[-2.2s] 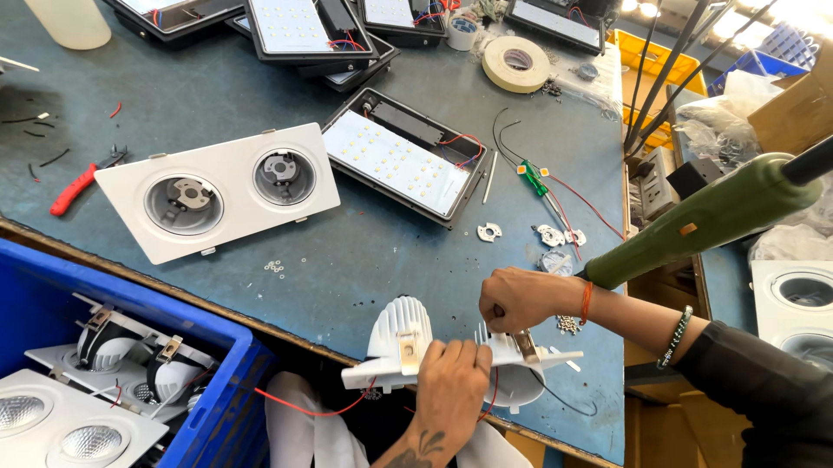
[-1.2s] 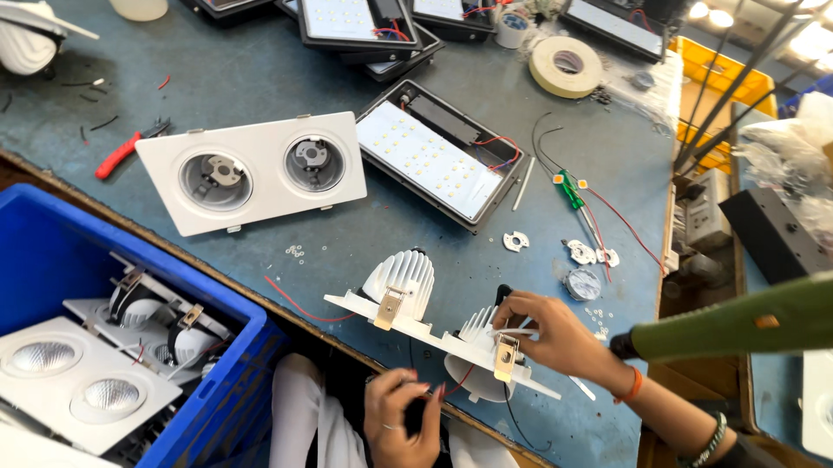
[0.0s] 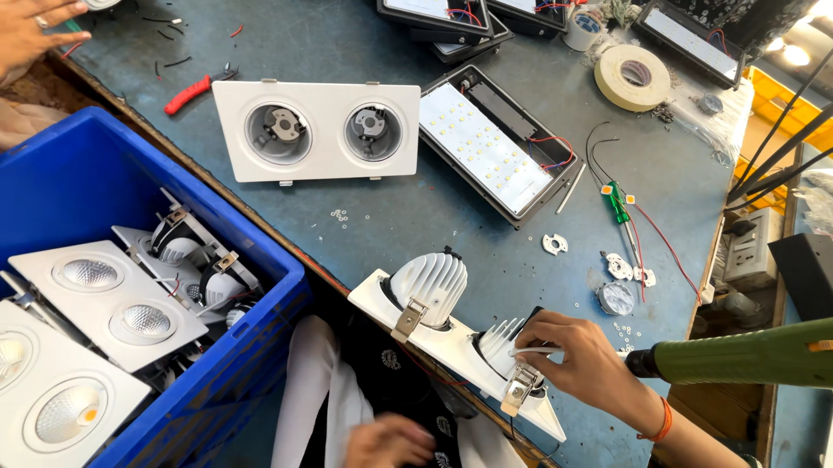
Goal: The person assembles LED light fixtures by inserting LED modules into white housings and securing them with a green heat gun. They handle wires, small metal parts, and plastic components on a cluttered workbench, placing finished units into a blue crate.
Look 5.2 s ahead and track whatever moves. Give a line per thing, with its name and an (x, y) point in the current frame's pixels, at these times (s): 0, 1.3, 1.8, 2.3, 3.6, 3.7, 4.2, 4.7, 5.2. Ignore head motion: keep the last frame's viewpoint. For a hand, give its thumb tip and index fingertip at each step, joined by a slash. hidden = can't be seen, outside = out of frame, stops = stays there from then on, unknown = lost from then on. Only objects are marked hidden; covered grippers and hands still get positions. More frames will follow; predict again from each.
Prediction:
white twin downlight fixture with finned heat sinks: (456, 346) (461, 330) (459, 333) stops
thin white plastic stick: (541, 350) (559, 316) (560, 320) (565, 307) (552, 310) (551, 311) (541, 323) (550, 317) (542, 320)
left hand: (395, 415)/(415, 415) (522, 383)/(519, 360) (522, 383)/(519, 358) (523, 386)/(518, 360) (518, 386)/(515, 359) (519, 386)/(515, 360) (517, 388)/(515, 362) stops
right hand: (520, 360)/(520, 343) (524, 341)/(512, 337) (517, 340)/(511, 333) (521, 339)/(520, 338) (521, 349)/(509, 343) stops

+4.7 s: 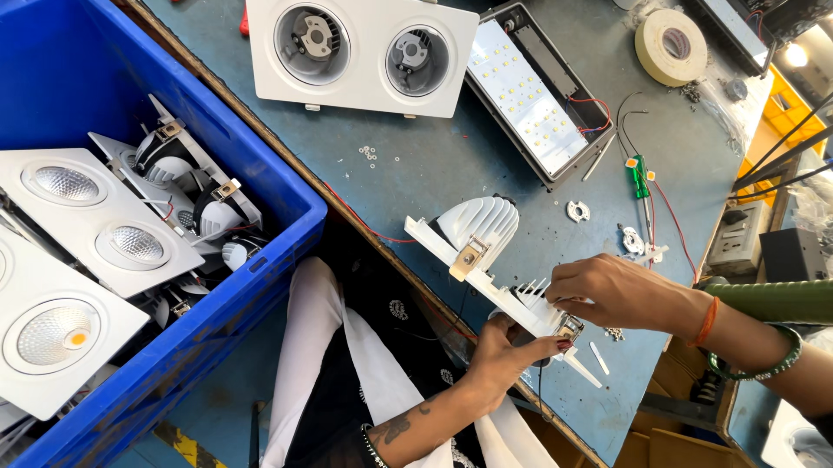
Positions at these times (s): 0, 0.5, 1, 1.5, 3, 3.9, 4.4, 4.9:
thin white plastic stick: (601, 283) (590, 286) (582, 287) (587, 287) (603, 289) stops

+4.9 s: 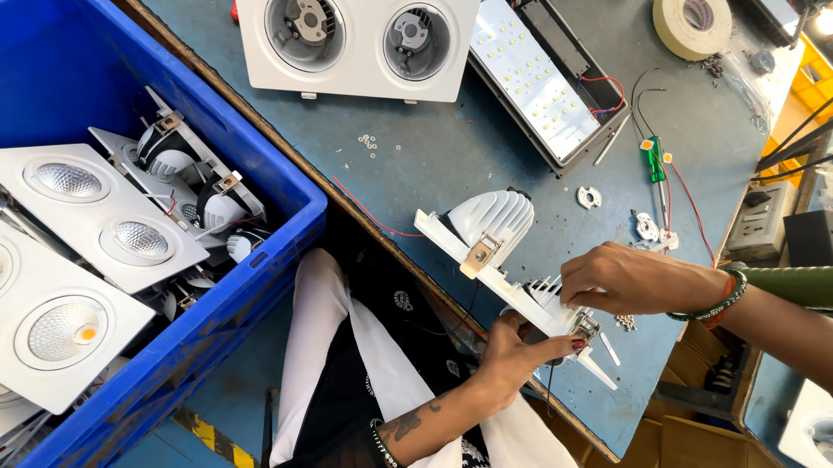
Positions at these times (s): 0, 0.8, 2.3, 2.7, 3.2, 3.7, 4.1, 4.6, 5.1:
thin white plastic stick: (609, 279) (595, 280) (600, 288) (607, 293) (603, 290) (604, 281) (607, 283) (608, 298) (602, 290)

